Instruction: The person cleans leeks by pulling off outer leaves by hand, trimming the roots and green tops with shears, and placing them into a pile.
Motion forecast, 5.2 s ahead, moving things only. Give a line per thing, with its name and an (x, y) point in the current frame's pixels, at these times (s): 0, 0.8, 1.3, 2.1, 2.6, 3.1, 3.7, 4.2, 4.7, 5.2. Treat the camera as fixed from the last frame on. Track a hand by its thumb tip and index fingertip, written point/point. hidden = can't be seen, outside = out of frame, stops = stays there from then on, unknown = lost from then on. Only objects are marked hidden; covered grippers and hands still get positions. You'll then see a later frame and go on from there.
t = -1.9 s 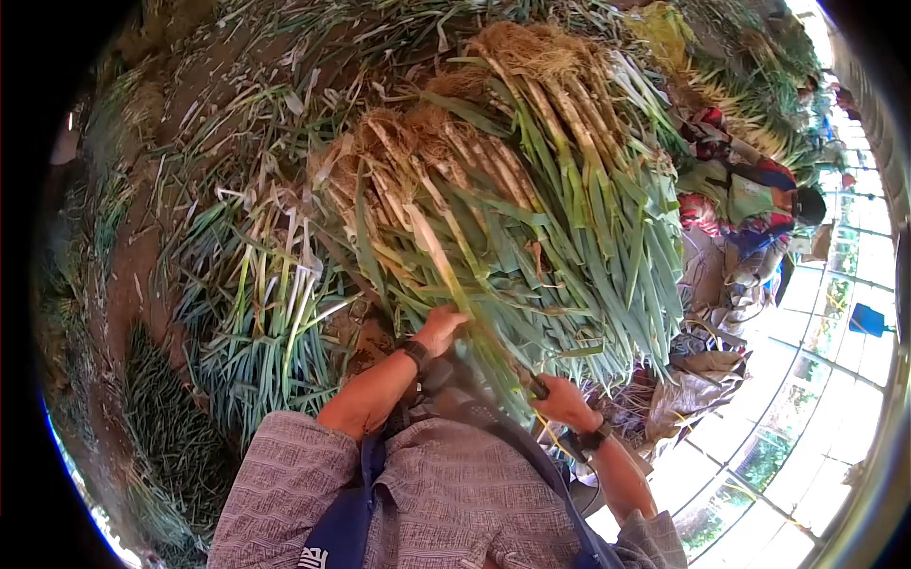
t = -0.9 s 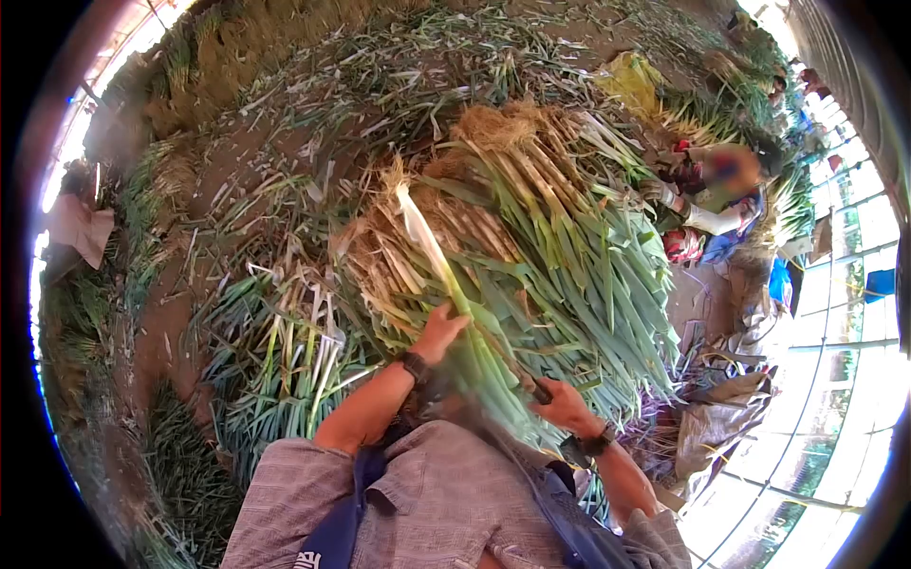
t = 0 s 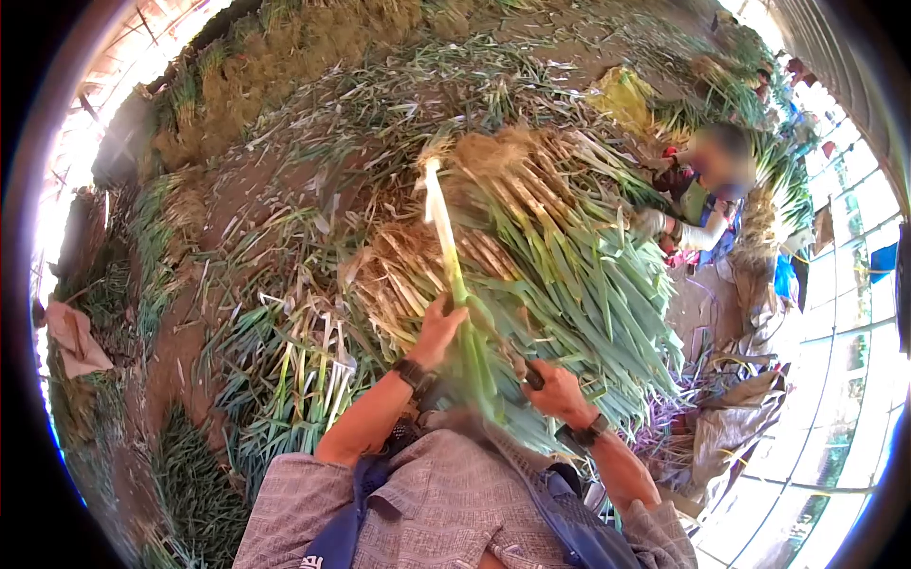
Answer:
long metal trimming tool with black handle: (518, 364) (523, 375) (535, 375) (545, 315) (519, 284) (515, 307) (517, 359) (474, 316) (451, 282) (457, 287)
leek with white stalk: (458, 290) (460, 291) (457, 283) (483, 247) (457, 273) (444, 280) (276, 292) (315, 355) (327, 363) (327, 363)
left hand: (467, 305)/(464, 292) (458, 289)/(467, 286) (473, 280)/(452, 253) (488, 223)/(493, 212) (456, 249)/(464, 249) (441, 257)/(447, 259) (276, 265)/(281, 272) (329, 355)/(327, 356) (434, 323)/(437, 331) (452, 300)/(449, 306)
right hand: (525, 385)/(529, 369) (526, 386)/(531, 370) (544, 392)/(545, 376) (544, 335)/(553, 317) (531, 308)/(535, 290) (516, 321)/(520, 302) (528, 375)/(532, 367) (476, 322)/(484, 318) (458, 289)/(464, 283) (459, 295)/(464, 289)

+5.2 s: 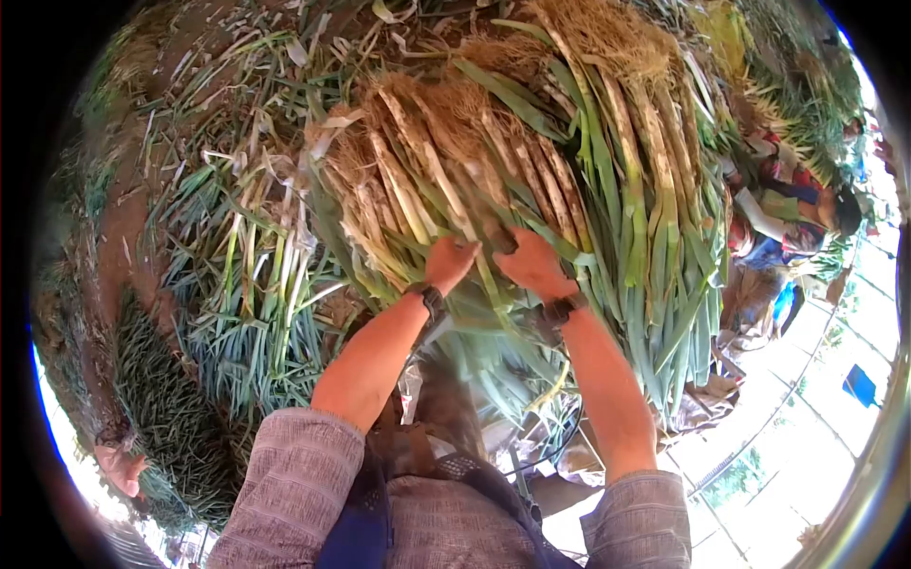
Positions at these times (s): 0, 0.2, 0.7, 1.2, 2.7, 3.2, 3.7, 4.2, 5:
long metal trimming tool with black handle: (497, 235) (524, 307) (530, 369) (516, 355) (491, 344) (472, 347) (512, 315) (546, 263) (557, 341)
thin leek: (471, 238) (476, 255) (451, 264) (448, 260) (434, 296) (431, 295) (420, 289) (194, 254) hidden
left hand: (478, 240)/(468, 238) (474, 237)/(465, 243) (451, 247)/(455, 250) (448, 242)/(451, 248) (422, 277)/(441, 299) (420, 286)/(434, 292) (408, 280)/(421, 290) (182, 240)/(192, 240) (513, 258)/(518, 249)
right hand: (499, 253)/(506, 237) (526, 327)/(534, 310) (541, 385)/(547, 372) (521, 369)/(529, 353) (500, 360)/(505, 345) (481, 368)/(489, 352) (508, 339)/(524, 322) (531, 291)/(545, 280) (559, 367)/(565, 357)

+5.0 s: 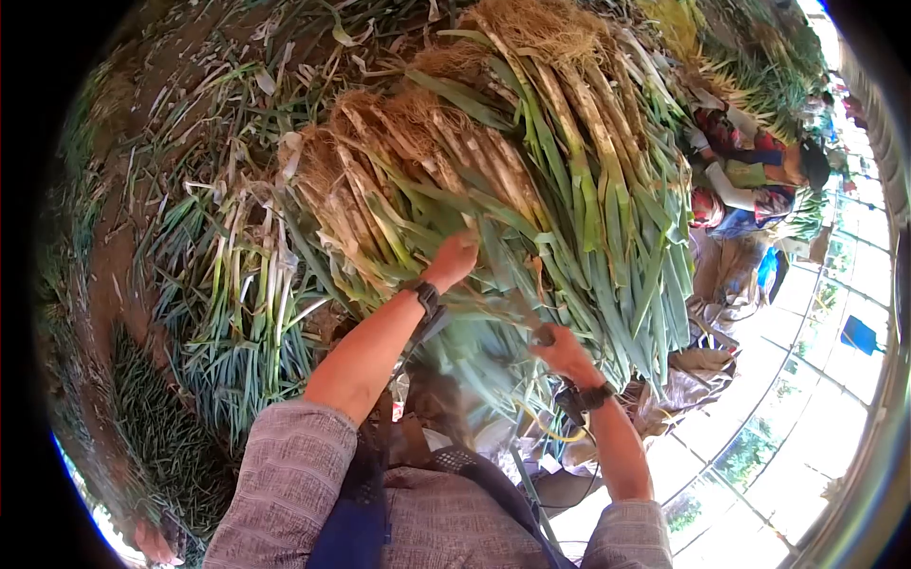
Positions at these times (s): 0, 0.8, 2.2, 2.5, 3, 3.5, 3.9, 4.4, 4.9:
long metal trimming tool with black handle: (528, 317) (548, 333) (487, 316) (492, 328) (482, 328) (497, 333) (504, 345) (509, 332) (480, 284)
thick leek with long green leaves: hidden hidden (425, 253) (423, 253) (412, 245) (421, 241) (422, 243) (392, 251) (377, 228)
left hand: (474, 241)/(479, 234) (489, 230)/(483, 229) (434, 215)/(406, 196) (422, 207)/(410, 207) (417, 208)/(409, 218) (426, 196)/(413, 218) (429, 197)/(410, 218) (382, 199)/(385, 209) (378, 213)/(382, 210)
right hand: (533, 341)/(539, 332) (543, 365)/(549, 359) (495, 342)/(503, 322) (499, 351)/(503, 334) (493, 341)/(494, 331) (506, 346)/(507, 338) (510, 359)/(517, 353) (507, 373)/(512, 356) (501, 308)/(500, 286)

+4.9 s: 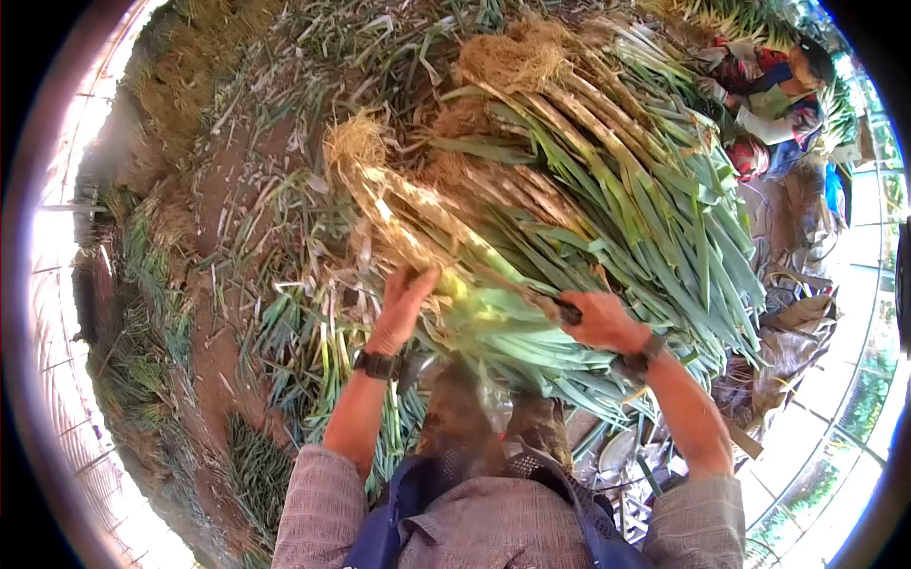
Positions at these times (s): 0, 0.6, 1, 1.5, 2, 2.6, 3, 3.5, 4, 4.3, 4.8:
long metal trimming tool with black handle: (542, 303) (568, 229) (568, 232) (586, 315) (622, 331) (703, 324) (623, 405) (611, 407) (620, 417) (622, 416) (604, 402)
thick leek with long green leaves: (447, 282) (402, 291) (243, 209) (324, 173) stops
long leek with brown-skinned stalk: (481, 252) (529, 206) (529, 206) (529, 206) (528, 226) (402, 300) (554, 348) (557, 353) (553, 350) (555, 322) (554, 327)
left hand: (433, 269)/(438, 266) (337, 262)/(342, 258) (146, 187)/(147, 191) (507, 229)/(501, 231) (550, 242)/(544, 254) (400, 258)/(424, 251) (542, 334)/(556, 339) (544, 341)/(559, 343) (546, 328)/(549, 328) (551, 294)/(543, 292) (543, 285)/(537, 292)
right hand: (565, 319)/(561, 300) (575, 254)/(586, 246) (575, 256)/(581, 249) (592, 339)/(603, 330) (622, 373)/(629, 365) (691, 372)/(696, 356) (632, 424)/(638, 410) (615, 423)/(622, 413) (626, 431)/(631, 420) (631, 433)/(635, 421) (621, 416)/(622, 402)

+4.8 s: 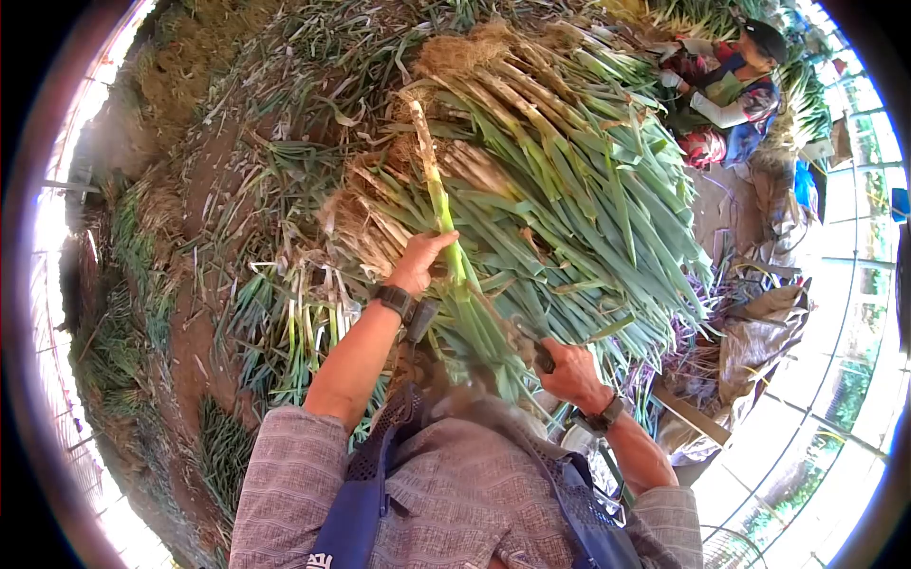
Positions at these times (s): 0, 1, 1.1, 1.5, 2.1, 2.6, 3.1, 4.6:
long metal trimming tool with black handle: (524, 344) (531, 287) (535, 292) (556, 296) (539, 298) (536, 333) (550, 354) (503, 312)
long leek with brown-skinned stalk: (451, 245) (503, 274) (505, 275) (468, 244) (524, 294) (519, 305) (522, 318) (490, 306)
left hand: (457, 226)/(456, 235) (512, 293)/(508, 302) (512, 299)/(508, 308) (458, 233)/(448, 244) (418, 212)/(412, 222) (510, 325)/(509, 331) (510, 317)/(522, 321) (503, 309)/(511, 315)
right hand: (542, 359)/(543, 346) (519, 324)/(518, 319) (525, 326)/(523, 321) (545, 329)/(542, 326) (543, 339)/(544, 328) (535, 352)/(543, 341) (541, 376)/(551, 367) (504, 333)/(515, 318)

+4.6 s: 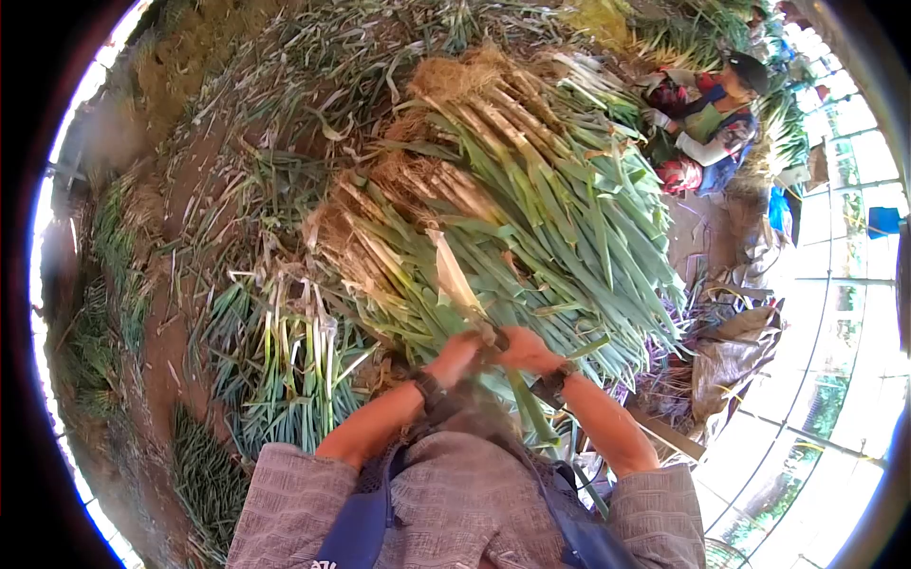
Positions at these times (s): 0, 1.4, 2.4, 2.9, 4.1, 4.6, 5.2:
long metal trimming tool with black handle: (485, 331) (524, 302) (486, 279) (438, 246) (414, 294) (374, 255) (381, 273)
long leek with brown-skinned stalk: (477, 324) (471, 269) (405, 252) (348, 242) (314, 279) (318, 240) (254, 247)
left hand: (485, 328)/(492, 335) (479, 243)/(476, 237) (385, 214)/(402, 211) (338, 239)/(334, 202) (248, 255)/(272, 228) (282, 207)/(318, 228) (211, 198)/(243, 211)
right hand: (486, 352)/(496, 338) (529, 320)/(539, 307) (495, 298)/(518, 292) (456, 278)/(467, 260) (426, 306)/(438, 297) (395, 273)/(398, 257) (401, 290)/(403, 271)

